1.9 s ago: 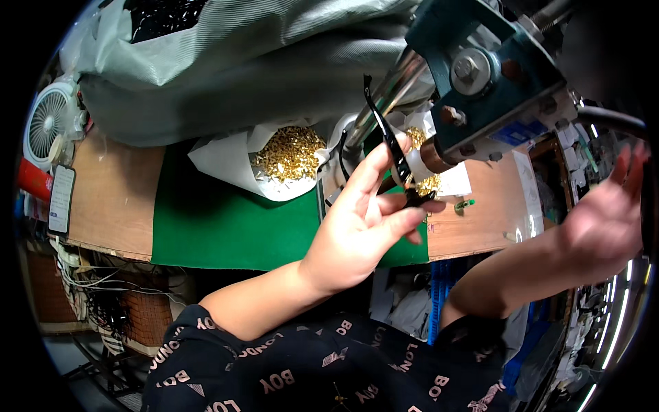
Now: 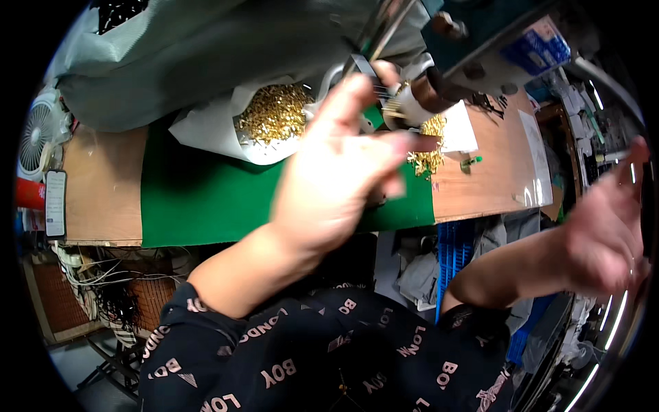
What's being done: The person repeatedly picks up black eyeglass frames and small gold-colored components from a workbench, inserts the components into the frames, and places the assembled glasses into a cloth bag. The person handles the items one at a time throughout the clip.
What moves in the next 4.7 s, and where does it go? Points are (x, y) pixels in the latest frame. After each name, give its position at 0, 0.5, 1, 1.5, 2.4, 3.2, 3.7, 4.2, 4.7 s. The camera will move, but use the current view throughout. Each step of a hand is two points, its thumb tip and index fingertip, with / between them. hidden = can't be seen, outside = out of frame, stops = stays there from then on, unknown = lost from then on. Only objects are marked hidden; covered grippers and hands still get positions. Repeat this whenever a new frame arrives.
black eyeglass frame: (369, 82) (210, 202) (205, 187) (264, 184) (297, 183) (383, 113) (136, 208) (132, 205) (127, 202)
left hand: (394, 125)/(390, 77) (147, 178)/(159, 161) (252, 207)/(245, 173) (319, 211)/(317, 166) (330, 236)/(342, 167) (424, 149)/(399, 82) (190, 194)/(178, 174) (182, 4)/(171, 13) unknown

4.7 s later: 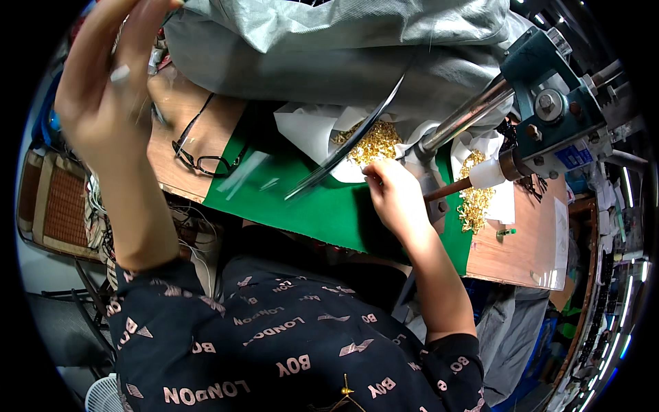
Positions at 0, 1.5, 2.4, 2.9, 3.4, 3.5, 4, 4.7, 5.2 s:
black eyeglass frame: (335, 154) (297, 159) (415, 181) (479, 155) (479, 156) (415, 142) (306, 186) (307, 181) (388, 204)
left hand: (141, 15)/outside (314, 203)/(308, 149) (418, 211)/(425, 179) (501, 198)/(503, 151) (493, 187)/(491, 138) (433, 171)/(433, 121) (286, 161)/(269, 128) (338, 213)/(338, 198) (387, 248)/(391, 219)
right hand: (371, 180)/(371, 174) (356, 173)/(360, 169) (415, 240)/(412, 224) (579, 207)/(578, 193) unknown

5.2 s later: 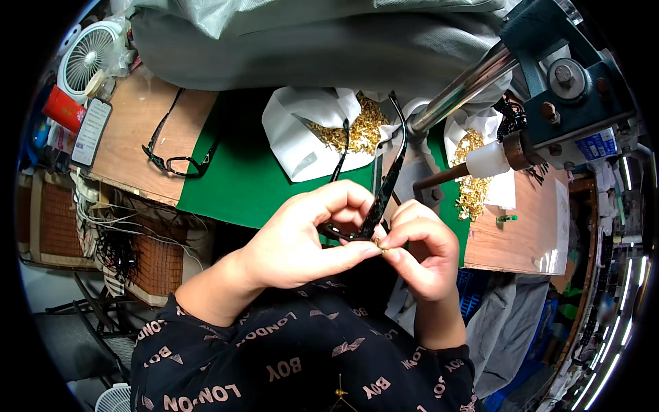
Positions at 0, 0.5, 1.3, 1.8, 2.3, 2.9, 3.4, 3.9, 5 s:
black eyeglass frame: (366, 201) (365, 190) (392, 196) (479, 152) (429, 150) (190, 145) stops
black eyeglass frame: hidden hidden hidden hidden hidden hidden outside (97, 275) (307, 268)
left hand: (368, 252)/(371, 217) (374, 241)/(388, 178) (398, 264)/(433, 188) (506, 185)/(506, 145) (468, 204)/(457, 128) (217, 66)/(218, 53) outside (103, 130)/(118, 85) (228, 367)/(272, 143)
right hand: (383, 250)/(387, 242) (406, 229)/(415, 217) (401, 240)/(411, 239) unknown

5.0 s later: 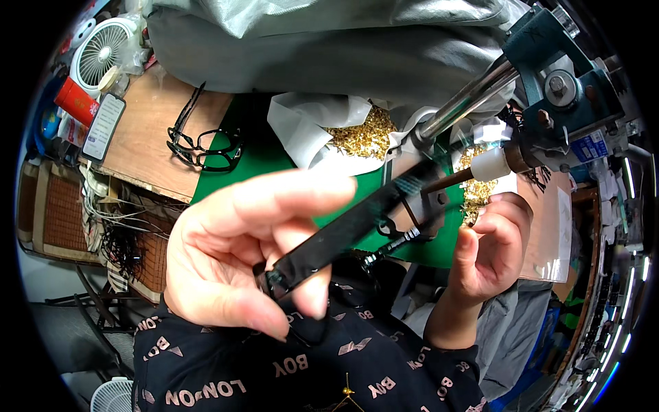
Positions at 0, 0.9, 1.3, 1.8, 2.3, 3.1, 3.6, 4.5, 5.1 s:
black eyeglass frame: (345, 242) (374, 186) (455, 157) (493, 144) (469, 135) (302, 185) (381, 205) (474, 158) (407, 191)
left hand: (261, 339)/(315, 138) (396, 233)/(410, 187) (467, 195)/(468, 155) (512, 186)/(519, 152) (474, 166)/(471, 118) (335, 213)/(336, 179) (389, 252)/(413, 191) (503, 201)/(494, 141) (437, 230)/(454, 161)
right hand: (454, 222)/(474, 220) (397, 228)/(407, 214) (453, 223)/(444, 219) unknown

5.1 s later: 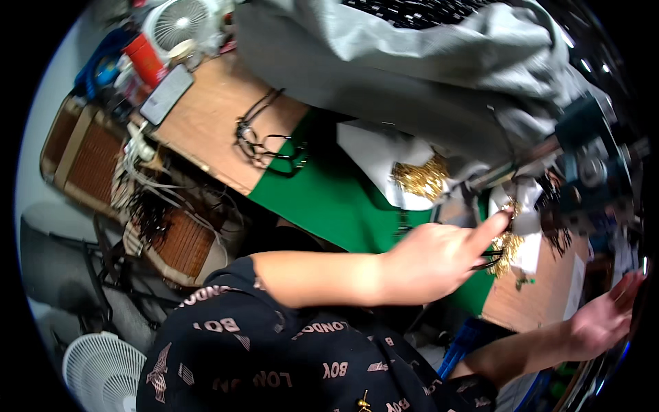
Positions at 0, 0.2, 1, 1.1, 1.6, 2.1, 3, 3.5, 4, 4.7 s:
black eyeglass frame: (463, 227) (294, 190) (284, 161) (283, 157) (278, 141) stops
black eyeglass frame: hidden hidden hidden outside (284, 86) (334, 161) (495, 208) (526, 198) (515, 186) (390, 222)
left hand: (476, 265)/(504, 209) (317, 211)/(311, 196) (421, 25)/(410, 27) outside/(403, 9) (255, 24)/outside (323, 216)/(329, 122) (493, 241)/(503, 201) (543, 239)/(550, 211) (522, 214)/(524, 182) (388, 211)/(399, 168)

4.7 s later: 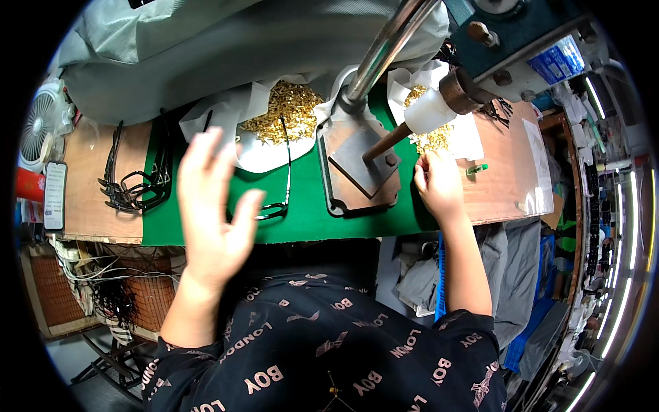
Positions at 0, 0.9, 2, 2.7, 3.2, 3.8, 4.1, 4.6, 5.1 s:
black eyeglass frame: (257, 204) (235, 208) (291, 196) (410, 108) (321, 144) (136, 188) stops
left hand: (252, 192)/(232, 143) (292, 234)/(293, 216) (336, 244)/(338, 174) (452, 140)/(438, 86) (381, 183)/(378, 103) (153, 199)/(134, 176) outside (154, 15)/(154, 16) (128, 36)/(129, 34)
right hand: (422, 168)/(426, 168) (421, 169)/(421, 158) (337, 224)/(341, 218) unknown

